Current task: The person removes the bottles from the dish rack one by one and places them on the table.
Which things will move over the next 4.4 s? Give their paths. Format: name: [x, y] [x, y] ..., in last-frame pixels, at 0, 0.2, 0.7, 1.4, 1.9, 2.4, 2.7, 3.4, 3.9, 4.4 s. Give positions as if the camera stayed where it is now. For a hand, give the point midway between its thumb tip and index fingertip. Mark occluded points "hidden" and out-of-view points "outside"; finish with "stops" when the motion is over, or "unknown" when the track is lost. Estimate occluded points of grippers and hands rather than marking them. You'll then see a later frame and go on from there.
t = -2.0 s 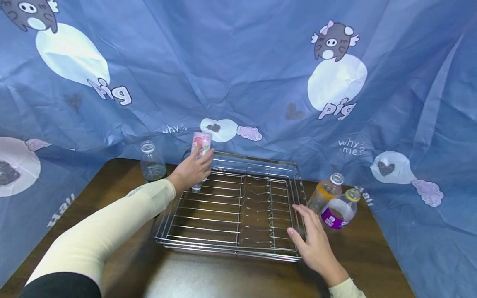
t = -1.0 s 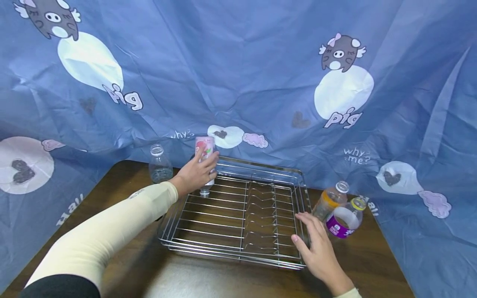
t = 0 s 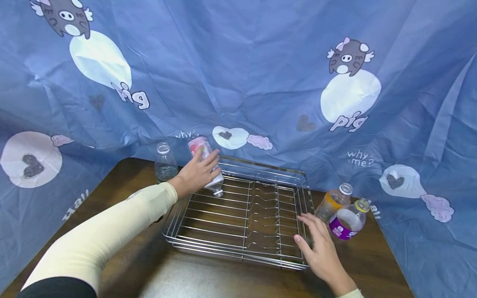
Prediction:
clear bottle with pink and white label: [206, 166] [207, 167] [210, 169] [211, 169] [217, 175] [223, 180] [226, 184] [228, 189] [229, 191] [232, 193]
left hand: [212, 171] [212, 172] [213, 174] [216, 173] [222, 178] [227, 182] [229, 184] [229, 190] [230, 189] [232, 188]
right hand: [291, 222] [291, 222] [292, 219] [292, 212] [289, 209] stops

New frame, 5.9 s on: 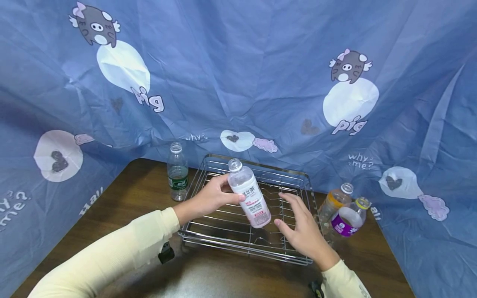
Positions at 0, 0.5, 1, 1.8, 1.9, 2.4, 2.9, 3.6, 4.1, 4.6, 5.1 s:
clear bottle with pink and white label: [250, 195] [251, 199] [254, 203] [256, 207] [256, 207] [256, 209] [258, 210] [271, 209] [282, 209] [293, 209] [299, 209]
left hand: [243, 189] [243, 194] [244, 198] [247, 203] [247, 203] [247, 206] [245, 208] [243, 209] [242, 212] [240, 214] [238, 216]
right hand: [273, 203] [268, 203] [265, 203] [261, 206] [261, 206] [262, 207] [264, 209] [275, 209] [284, 209] [293, 211] [300, 212]

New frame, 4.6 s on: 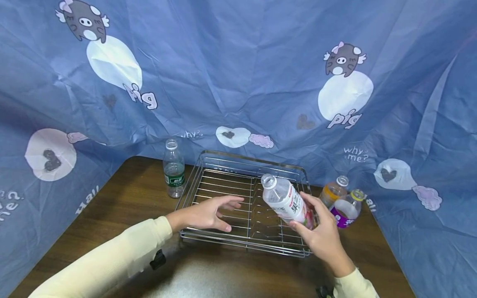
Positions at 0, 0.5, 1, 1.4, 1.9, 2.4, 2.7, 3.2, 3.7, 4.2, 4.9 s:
clear bottle with pink and white label: [289, 204] [295, 203] [305, 206] [316, 210] [327, 213] [337, 215] [344, 218] [357, 225] [364, 234] [358, 240] [351, 245]
right hand: [289, 206] [297, 207] [307, 212] [315, 216] [324, 219] [333, 220] [338, 222] [348, 228] [349, 236] [345, 241] [340, 246]

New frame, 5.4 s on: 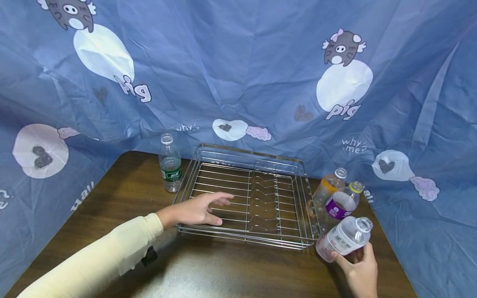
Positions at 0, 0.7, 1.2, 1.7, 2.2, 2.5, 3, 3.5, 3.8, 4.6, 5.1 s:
left hand: [228, 205] [221, 194] stops
right hand: [334, 239] [330, 241] [329, 241] [333, 235] [346, 228] [348, 225] [352, 216] [352, 209] [352, 203] [346, 192] [339, 184]

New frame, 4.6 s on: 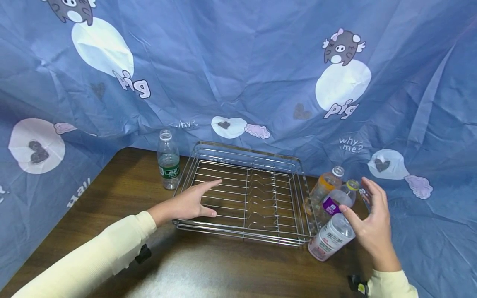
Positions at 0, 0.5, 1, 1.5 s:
right hand: [344, 190] [337, 182] [330, 178] [319, 180]

